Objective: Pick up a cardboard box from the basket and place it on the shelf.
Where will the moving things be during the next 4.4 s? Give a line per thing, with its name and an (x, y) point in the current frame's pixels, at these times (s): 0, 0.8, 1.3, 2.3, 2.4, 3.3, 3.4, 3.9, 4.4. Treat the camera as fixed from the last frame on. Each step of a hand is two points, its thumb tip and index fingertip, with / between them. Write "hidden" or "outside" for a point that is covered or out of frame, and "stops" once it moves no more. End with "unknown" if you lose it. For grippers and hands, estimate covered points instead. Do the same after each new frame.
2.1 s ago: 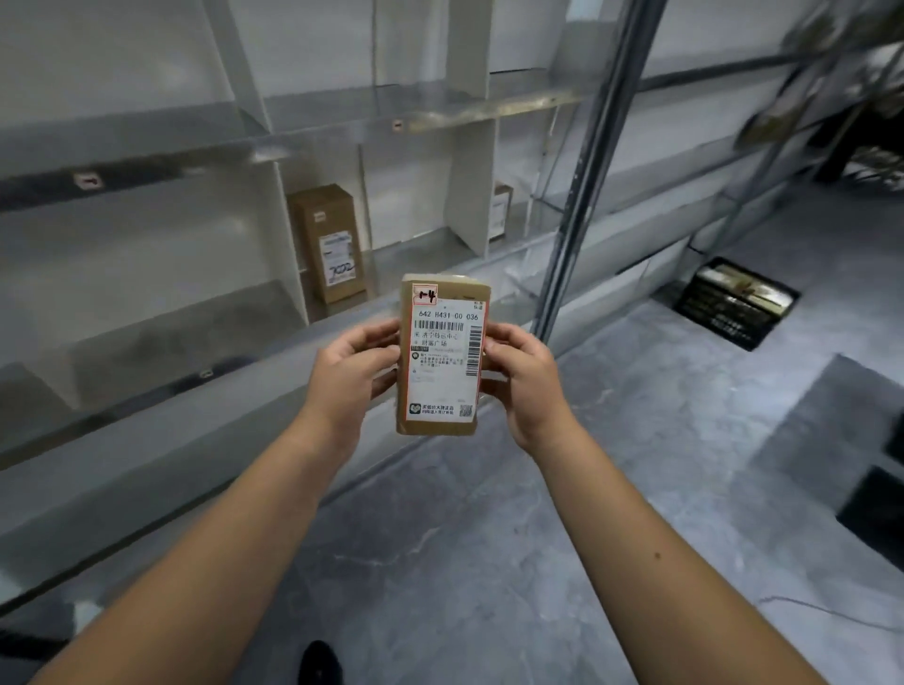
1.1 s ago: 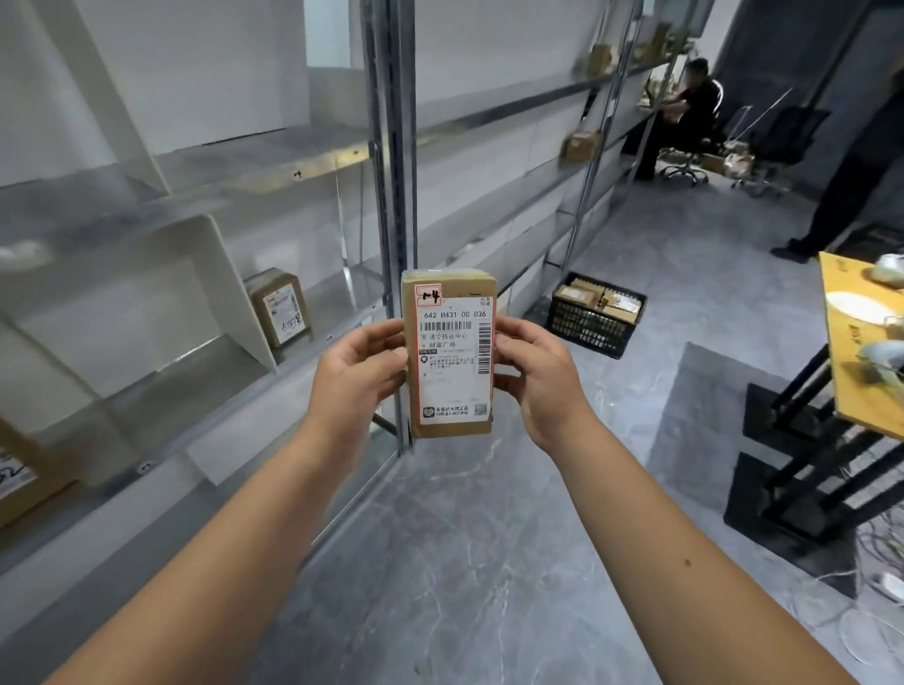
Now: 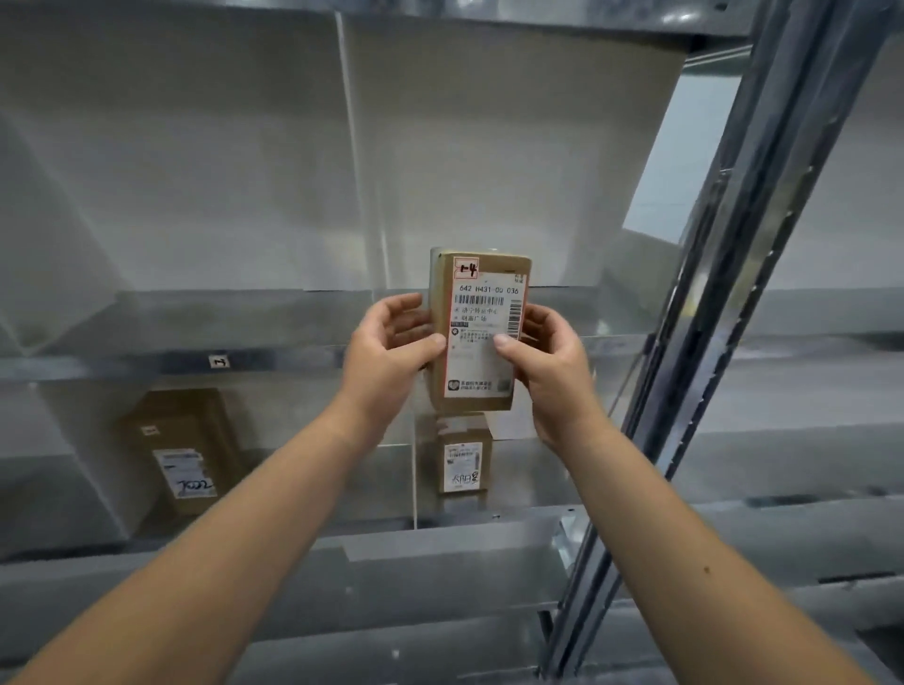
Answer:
small cardboard box with orange-edged label marked 1-4: (479, 332) (459, 284) (452, 266) (461, 260) (461, 260) hidden hidden hidden hidden
left hand: (444, 338)/(422, 304) (430, 309)/(429, 274) (425, 291)/(421, 264) (439, 332)/(431, 309) (424, 354)/(410, 333) outside outside outside outside
right hand: (495, 337)/(508, 313) (465, 306)/(479, 283) (456, 287)/(467, 272) (450, 318)/(461, 299) (438, 340)/(444, 323) outside outside outside outside

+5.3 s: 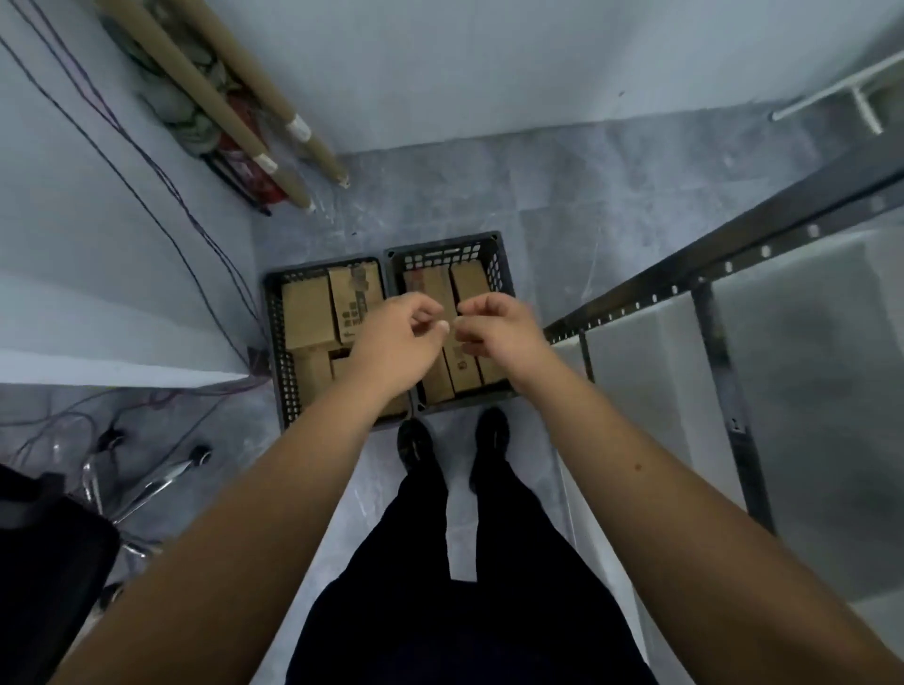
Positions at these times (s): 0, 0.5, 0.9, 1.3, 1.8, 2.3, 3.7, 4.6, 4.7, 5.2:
tall cardboard box with red print and yellow-edged label marked 2-1: (435, 374) (435, 374) (435, 374) (435, 374) (430, 353) (432, 349) (441, 341) (463, 149) (467, 89) outside
left hand: (445, 320)/(445, 311) (448, 344)/(440, 342) (439, 362)/(431, 363) (435, 363)/(424, 367) (436, 365)/(413, 364) (442, 350)/(435, 356) (424, 332)/(421, 336) (399, 125)/(410, 130) (388, 59)/(406, 68) outside
right hand: (456, 326)/(459, 315) (453, 348)/(456, 340) (450, 358)/(451, 352) (446, 357)/(443, 354) (440, 359)/(440, 358) (437, 348)/(439, 355) (458, 323)/(452, 331) (495, 128)/(480, 140) (506, 59)/(486, 78) outside

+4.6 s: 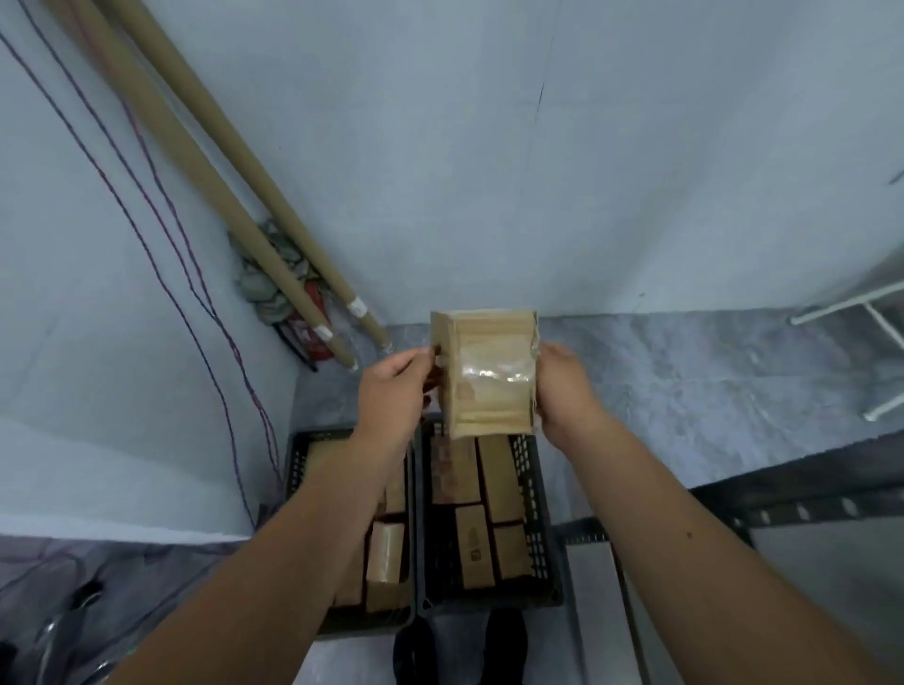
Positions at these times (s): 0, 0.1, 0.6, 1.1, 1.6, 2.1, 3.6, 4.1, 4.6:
tall cardboard box with red print and yellow-edged label marked 2-1: (486, 373) (490, 338) (509, 38) outside outside outside outside outside outside
left hand: (431, 350)/(441, 353) (427, 311)/(441, 318) (401, 21)/(418, 13) outside outside outside (836, 565)/(882, 567) (860, 556)/outside (855, 585)/outside
right hand: (517, 355)/(503, 362) (526, 313)/(509, 324) outside/(596, 24) outside outside outside (859, 628)/outside (894, 619)/outside (869, 653)/outside

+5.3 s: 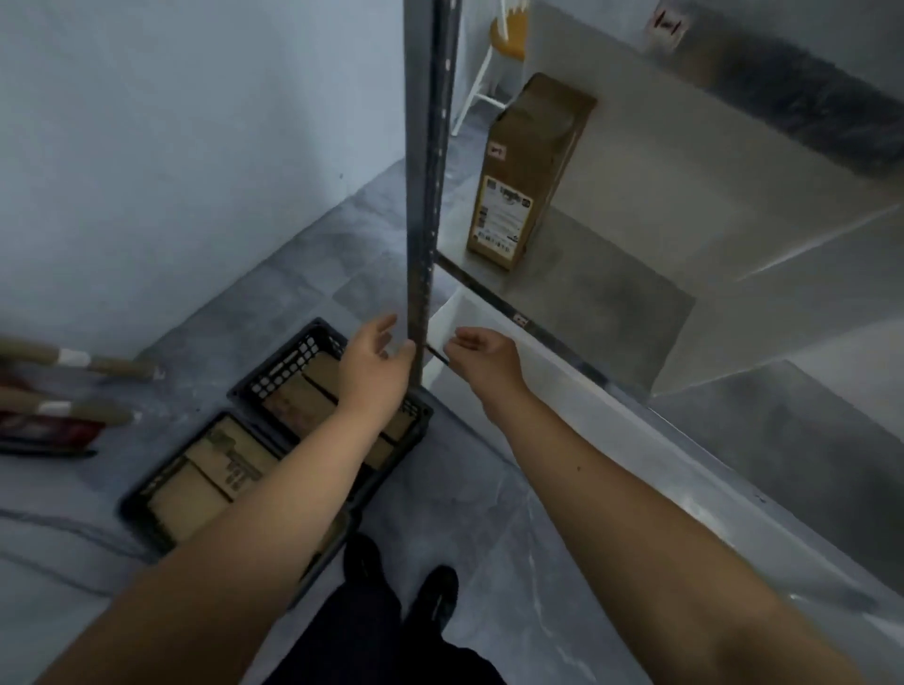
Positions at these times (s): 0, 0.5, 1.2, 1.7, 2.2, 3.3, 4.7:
tall cardboard box with black logo and white label marked 2-2: (376, 451) (376, 451) (376, 451) (376, 451) (362, 442) (341, 420) outside
left hand: (410, 339)/(394, 313) (319, 410)/(312, 407) (339, 434)/(341, 444) (345, 444)/(343, 444) (355, 446)/(352, 449) (304, 417)/(312, 421) outside
right hand: (445, 349)/(457, 335) (345, 405)/(356, 395) (341, 418)/(354, 408) (358, 423)/(357, 422) (369, 432)/(370, 427) (337, 383)/(338, 401) outside

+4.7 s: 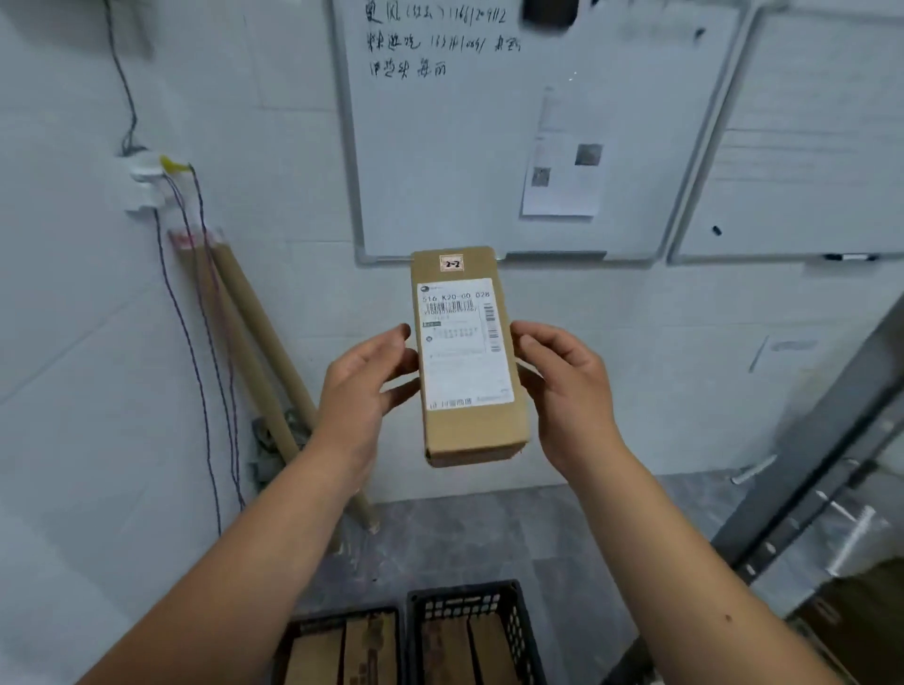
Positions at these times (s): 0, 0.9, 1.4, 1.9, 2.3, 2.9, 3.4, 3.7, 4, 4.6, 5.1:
tall cardboard box with black logo and white label marked 2-2: (468, 356) (766, 369) outside hidden hidden hidden outside outside outside outside outside
left hand: (395, 338)/(412, 332) (717, 393)/(714, 290) outside unknown
right hand: (523, 346)/(511, 336) (841, 429)/outside outside unknown

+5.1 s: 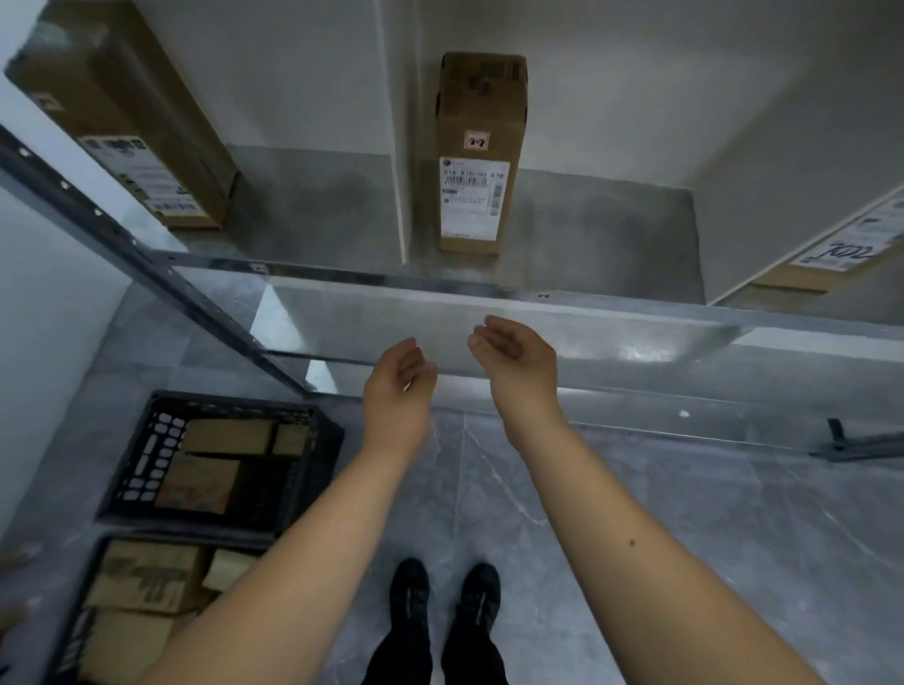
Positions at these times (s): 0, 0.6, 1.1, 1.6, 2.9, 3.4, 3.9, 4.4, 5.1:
small plain cube-shaped cardboard box: (291, 439) (291, 439) (291, 439) (291, 439) (291, 439) (288, 445) (286, 461) (236, 469) outside
left hand: (428, 368)/(415, 344) (184, 566)/(183, 550) (82, 541)/(88, 533) (105, 504)/(112, 503) (280, 463)/(293, 469) (282, 458)/(282, 461) (264, 472)/(267, 476) (212, 502)/(215, 490) outside
right hand: (473, 340)/(482, 323) (263, 498)/(268, 483) (155, 479)/(161, 481) (139, 443)/(150, 448) unknown

